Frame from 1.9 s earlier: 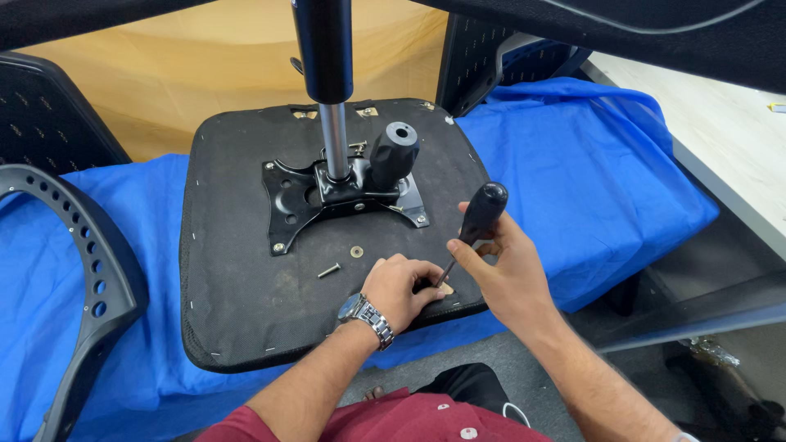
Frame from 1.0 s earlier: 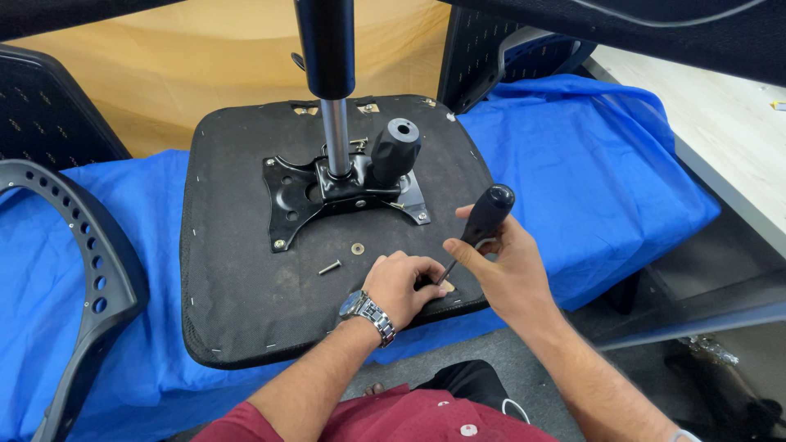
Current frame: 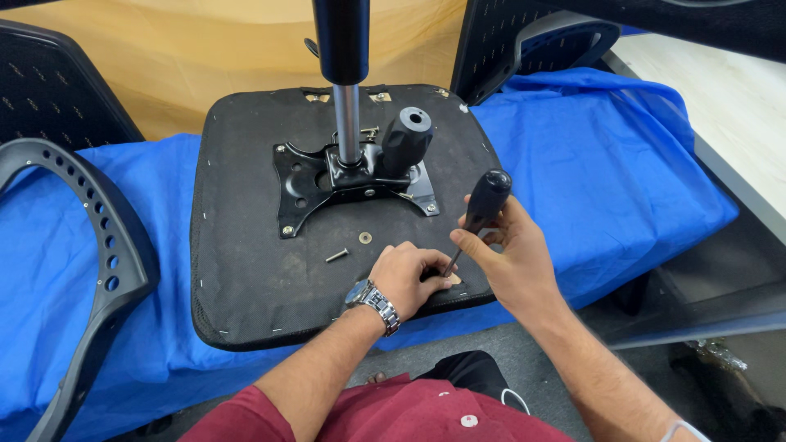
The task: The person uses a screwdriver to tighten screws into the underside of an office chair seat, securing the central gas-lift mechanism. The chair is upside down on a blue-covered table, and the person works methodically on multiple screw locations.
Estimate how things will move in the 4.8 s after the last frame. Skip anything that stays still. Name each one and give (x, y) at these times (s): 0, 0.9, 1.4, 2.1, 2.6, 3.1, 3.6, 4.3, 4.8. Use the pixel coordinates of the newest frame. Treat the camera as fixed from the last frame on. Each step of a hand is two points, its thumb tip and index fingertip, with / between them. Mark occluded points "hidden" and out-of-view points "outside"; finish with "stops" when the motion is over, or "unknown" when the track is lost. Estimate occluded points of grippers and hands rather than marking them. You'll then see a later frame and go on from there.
black-handled screwdriver: (479, 214) (489, 214) (485, 207) (500, 214) (500, 218) (497, 217) (488, 228) (492, 217) (496, 218)
right hand: (455, 237)/(469, 202) (458, 235)/(471, 203) (467, 231)/(476, 190) (477, 232)/(496, 189) (475, 234)/(495, 190) (474, 237)/(492, 194) (464, 250)/(478, 213) (474, 239)/(481, 196) (469, 239)/(485, 195)

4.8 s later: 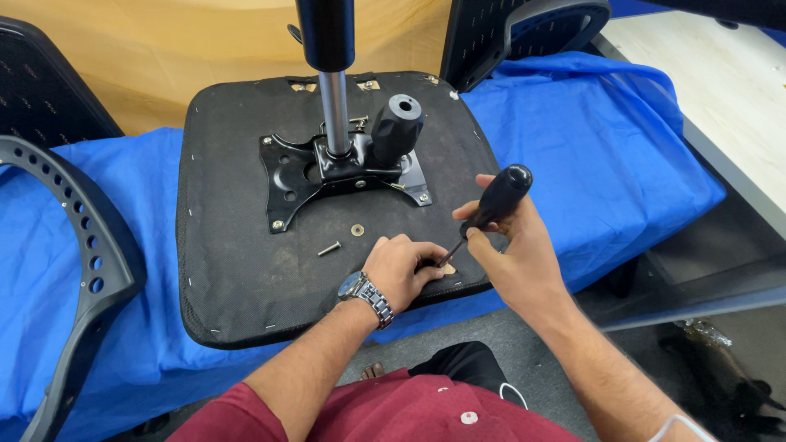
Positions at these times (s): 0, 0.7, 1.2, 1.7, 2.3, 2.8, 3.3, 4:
black-handled screwdriver: (491, 207) (483, 211) (487, 212) (486, 211) (482, 208) (471, 206) (484, 209) (485, 213)
right hand: (465, 230)/(480, 185) (453, 231)/(469, 199) (455, 226)/(474, 205) (453, 231)/(471, 202) (453, 234)/(462, 199) (459, 235)/(458, 203) (462, 232)/(471, 196) (456, 232)/(468, 214)

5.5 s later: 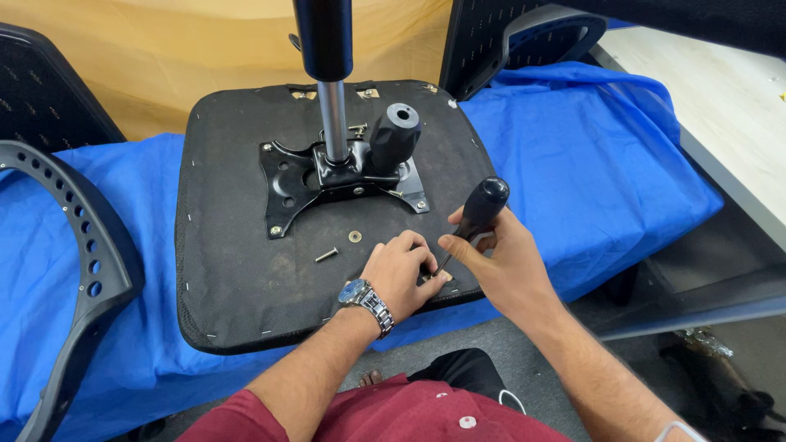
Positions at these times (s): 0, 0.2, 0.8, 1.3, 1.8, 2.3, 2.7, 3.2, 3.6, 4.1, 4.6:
black-handled screwdriver: (475, 217) (470, 213) (480, 219) (471, 219) (480, 223) (479, 219) (490, 213) (494, 210) (487, 210) (475, 213) (481, 208)
right hand: (444, 245)/(458, 222) (451, 241)/(457, 200) (452, 241)/(456, 207) (456, 245)/(458, 215) (459, 248)/(463, 221) (450, 239)/(461, 213) (460, 229)/(473, 195) (465, 227)/(478, 193) (463, 230)/(473, 189) (457, 240)/(462, 198) (460, 232)/(469, 192)

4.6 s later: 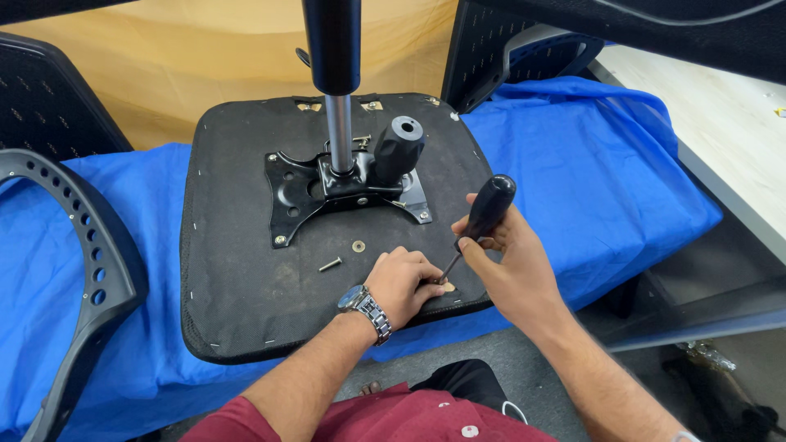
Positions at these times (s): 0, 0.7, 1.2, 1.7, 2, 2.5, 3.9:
right hand: (461, 242)/(470, 202) (447, 247)/(461, 218) (450, 245)/(464, 217) (449, 248)/(463, 222) (464, 243)/(471, 197) (464, 242)/(470, 200) (459, 244)/(468, 217)

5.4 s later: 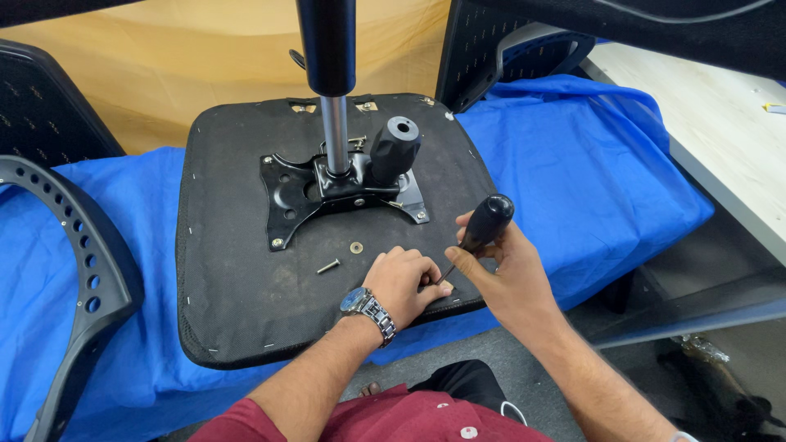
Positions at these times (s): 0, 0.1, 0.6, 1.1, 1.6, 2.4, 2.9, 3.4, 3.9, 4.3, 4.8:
right hand: (450, 255)/(461, 223) (449, 256)/(457, 221) (448, 256)/(454, 227) (445, 259)/(454, 229) (451, 250)/(458, 211) (445, 254)/(458, 229) (443, 255)/(455, 227) (444, 258)/(451, 226) (444, 260)/(447, 228) (445, 254)/(458, 240) (443, 259)/(455, 239)

